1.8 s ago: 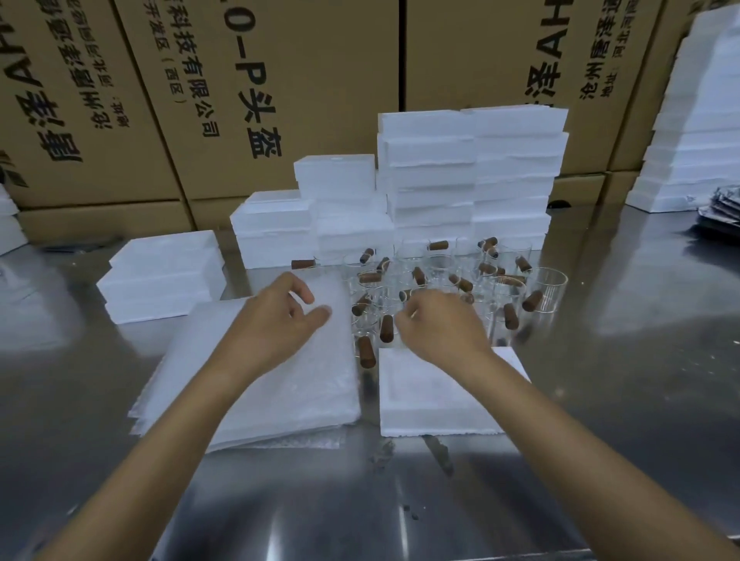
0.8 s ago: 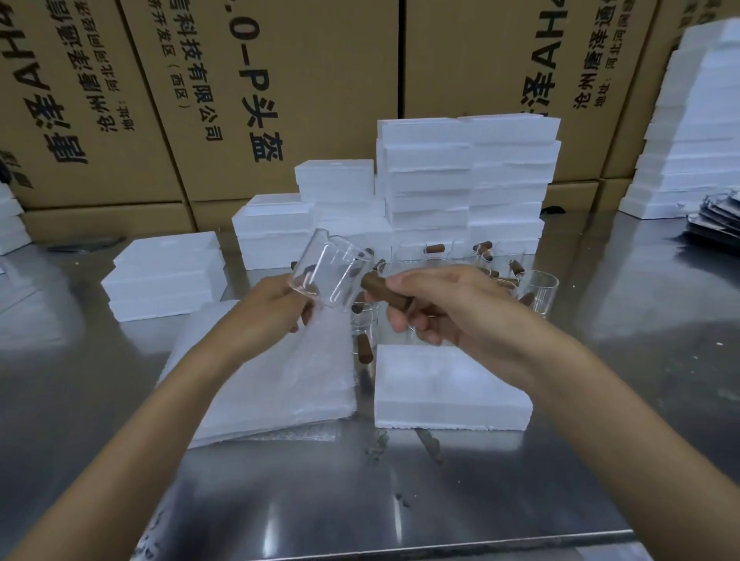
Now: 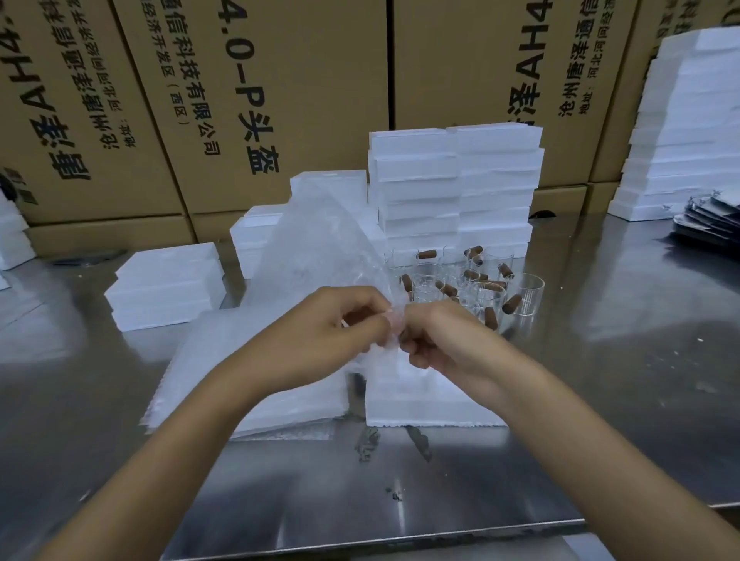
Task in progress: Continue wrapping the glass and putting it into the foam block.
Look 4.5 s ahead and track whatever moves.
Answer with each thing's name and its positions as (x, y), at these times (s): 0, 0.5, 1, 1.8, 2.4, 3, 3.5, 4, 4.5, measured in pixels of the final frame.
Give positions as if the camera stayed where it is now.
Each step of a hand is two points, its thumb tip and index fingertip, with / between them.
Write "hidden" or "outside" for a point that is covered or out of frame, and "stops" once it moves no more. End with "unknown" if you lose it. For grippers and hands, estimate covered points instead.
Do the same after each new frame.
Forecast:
glass cup with wooden handle: (343, 284) (354, 289) (360, 297) (398, 328) (410, 405) (412, 398) (401, 422) (406, 407) (396, 420)
bubble wrap bag: (318, 266) (356, 283) (395, 312) (433, 310) (439, 376) (446, 365) (405, 398) (410, 401) (398, 412)
left hand: (398, 316)/(401, 339) (335, 259)/(343, 256) (391, 291)/(385, 274) (418, 341)/(408, 304) (435, 442)/(420, 365) (461, 418)/(412, 342) (386, 394)/(397, 377) (403, 422)/(404, 431) (403, 424)/(411, 414)
right hand: (387, 323)/(388, 339) (397, 331)/(376, 322) (382, 343)/(376, 325) (430, 300)/(462, 332) (470, 428)/(486, 423) (477, 406)/(505, 423) (431, 411)/(419, 423) (438, 417)/(413, 382) (422, 424)/(408, 422)

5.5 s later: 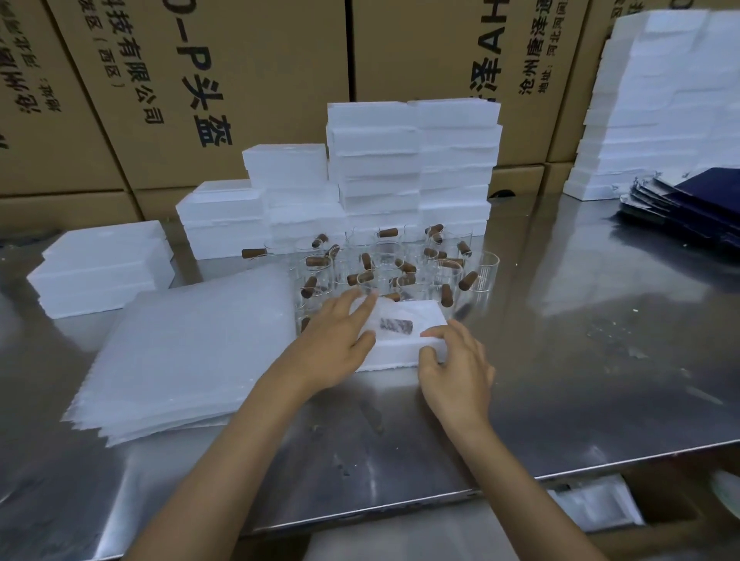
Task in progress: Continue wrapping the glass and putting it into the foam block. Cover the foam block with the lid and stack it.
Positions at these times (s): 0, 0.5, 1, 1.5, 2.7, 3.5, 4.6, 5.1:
white foam block: (391, 341) (388, 340) (382, 339) (382, 339) (390, 353) (390, 353) (411, 344) (174, 260)
white foam lid: (372, 116) (372, 116) (378, 114) (371, 94) (390, 297) (390, 313) (413, 299) (187, 223)
left hand: (370, 330)/(372, 289) (394, 277)/(379, 247) (341, 126)/(331, 89) (342, 102)/(336, 93) (344, 246)/(338, 278) (367, 267)/(333, 289) (368, 344)/(368, 265) (153, 196)/(160, 199)
right hand: (429, 351)/(421, 335) (444, 319)/(434, 322) (437, 308)/(430, 316) (441, 306)/(431, 315) (450, 270)/(470, 279) (413, 314)/(433, 278) (432, 344)/(450, 305) (222, 250)/(249, 224)

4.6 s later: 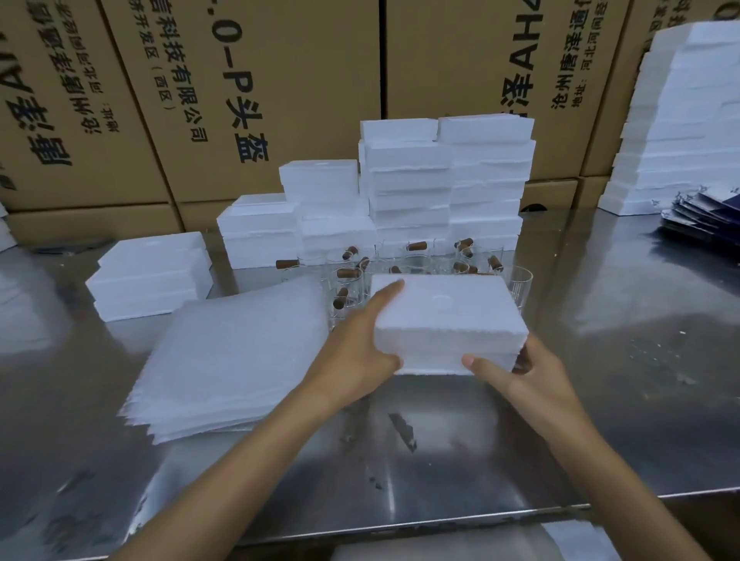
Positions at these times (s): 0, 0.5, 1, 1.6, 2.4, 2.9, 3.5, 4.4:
white foam block: (446, 359) (231, 272) (110, 309) (147, 306) (144, 312) stops
white foam lid: (446, 313) (237, 237) (112, 287) (148, 283) (141, 281) stops
white foam block: (257, 216) (257, 216) (257, 216) (257, 216) (257, 216) (268, 217) (317, 205) (454, 370)
glass cup with wooden handle: (443, 310) (443, 310) (443, 310) (443, 310) (406, 290) (445, 312) (443, 317) (460, 315)
left hand: (400, 357)/(402, 278) (205, 211)/(210, 213) (94, 268)/(86, 282) (133, 276)/(125, 270) (299, 248)/(295, 225) (264, 234)/(258, 216) (317, 212)/(323, 196) (424, 327)/(419, 325)
right hand: (465, 359)/(484, 321) (266, 262)/(289, 237) (165, 288)/(176, 289) (204, 282)/(212, 280) (391, 284)/(385, 273) (412, 297)/(411, 279) (428, 300)/(430, 304) (460, 314)/(470, 311)

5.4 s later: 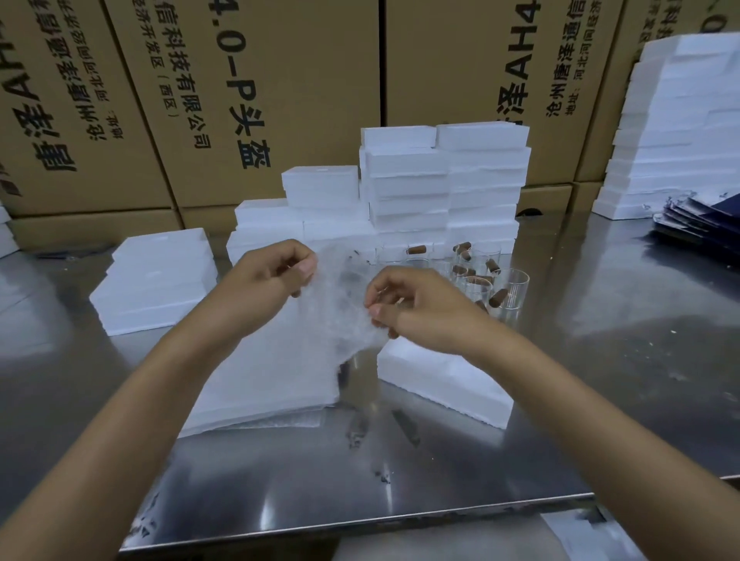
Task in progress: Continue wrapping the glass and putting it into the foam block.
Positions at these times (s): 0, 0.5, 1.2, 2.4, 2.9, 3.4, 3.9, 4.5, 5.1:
white foam block: (445, 382) (445, 382) (445, 382) (445, 382) (445, 382) (445, 382) (439, 357) (447, 370) (441, 370)
glass cup with wooden handle: (345, 295) (382, 271) (368, 304) (394, 377) (404, 402) (400, 382) (405, 387) (416, 345) (415, 345)
bubble wrap bag: (312, 318) (395, 264) (394, 283) (394, 369) (405, 399) (402, 385) (417, 396) (424, 345) (421, 344)
left hand: (313, 259)/(314, 279) (353, 243)/(357, 223) (376, 266)/(369, 257) (380, 369)/(400, 354) (397, 388)/(410, 379) (390, 393)/(384, 386) (418, 410)/(399, 384) (419, 355)/(391, 309) (430, 344)/(389, 299)
right hand: (374, 308)/(364, 308) (424, 263)/(405, 262) (490, 281)/(484, 260) (411, 382)/(402, 362) (401, 417)/(397, 393) (412, 406)/(404, 389) (485, 366)/(497, 341) (489, 364)/(488, 332) (482, 358)/(479, 330)

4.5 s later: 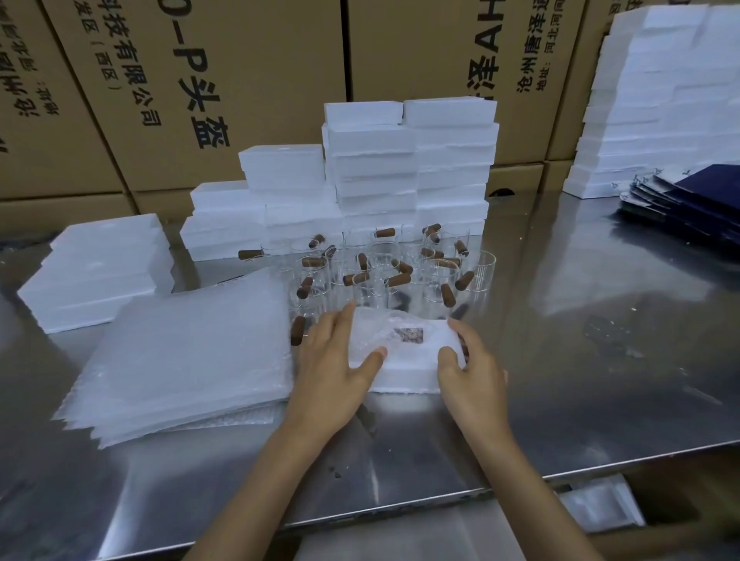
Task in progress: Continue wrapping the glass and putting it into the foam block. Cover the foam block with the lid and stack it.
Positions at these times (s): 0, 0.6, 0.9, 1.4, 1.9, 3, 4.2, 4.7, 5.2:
white foam block: (405, 359) (399, 359) (373, 335) (374, 319) (371, 326) (393, 350) (204, 250) (163, 271) (135, 286)
glass cup with wooden handle: (379, 332) (379, 332) (357, 312) (357, 312) (357, 312) hidden hidden hidden hidden
bubble wrap bag: (387, 332) (384, 331) (361, 312) (361, 312) (361, 312) hidden hidden hidden hidden
white foam lid: (371, 140) (371, 140) (371, 140) (378, 139) (361, 129) (391, 307) (195, 214) (155, 242) (124, 262)
left hand: (379, 343)/(350, 297) (389, 332)/(348, 286) (386, 197)/(373, 175) (351, 160)/(345, 130) (347, 131)/(333, 107) (368, 280)/(360, 302) (157, 205)/(147, 219) unknown
right hand: (451, 350)/(451, 317) (444, 344)/(442, 315) (430, 325)/(428, 299) (420, 315)/(417, 286) (421, 318)/(416, 290) (442, 299)/(440, 287) (453, 289)/(440, 279) (448, 293)/(433, 288) (442, 292)/(429, 290)

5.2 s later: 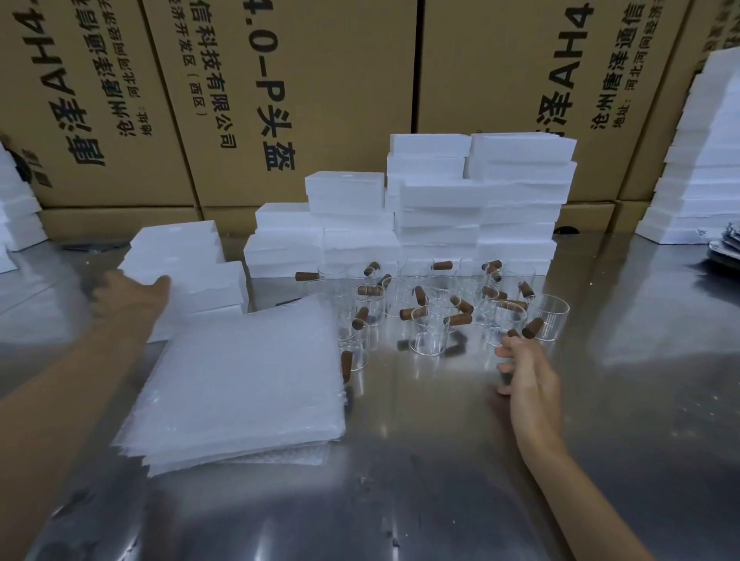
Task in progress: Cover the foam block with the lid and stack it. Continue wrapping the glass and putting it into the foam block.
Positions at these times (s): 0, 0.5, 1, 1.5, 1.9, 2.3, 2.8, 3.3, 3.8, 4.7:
white foam block: (199, 300) (179, 298) stops
white foam lid: (191, 274) (175, 271) stops
white foam block: (439, 192) (439, 192) (438, 192) (441, 184) (421, 244) (466, 415) (470, 424) (471, 452) stops
glass cup with wooden handle: (430, 332) (430, 332) (430, 332) (430, 332) (430, 332) (427, 332) (443, 313) (392, 293) (353, 300) hidden
bubble wrap bag: (243, 376) (243, 376) (243, 376) (243, 376) (243, 376) (243, 376) (243, 376) (260, 383) (280, 394) (379, 310)
left hand: (169, 280)/(126, 285) (308, 256)/(284, 236) (416, 214)/(400, 178) (418, 194)/(411, 186) (386, 263)/(378, 256) (403, 429)/(395, 410) (415, 395)/(421, 362) (304, 339)/(293, 351) (320, 318)/(338, 341) (450, 373)/(452, 393)
right hand: (517, 343)/(497, 337) (477, 350)/(467, 354) (423, 335)/(418, 328) (448, 326)/(444, 313) (438, 336)/(455, 298) (460, 337)/(456, 332) (465, 313)/(478, 334) (423, 295)/(416, 322) (394, 310)/(389, 337) (431, 358)/(419, 348)

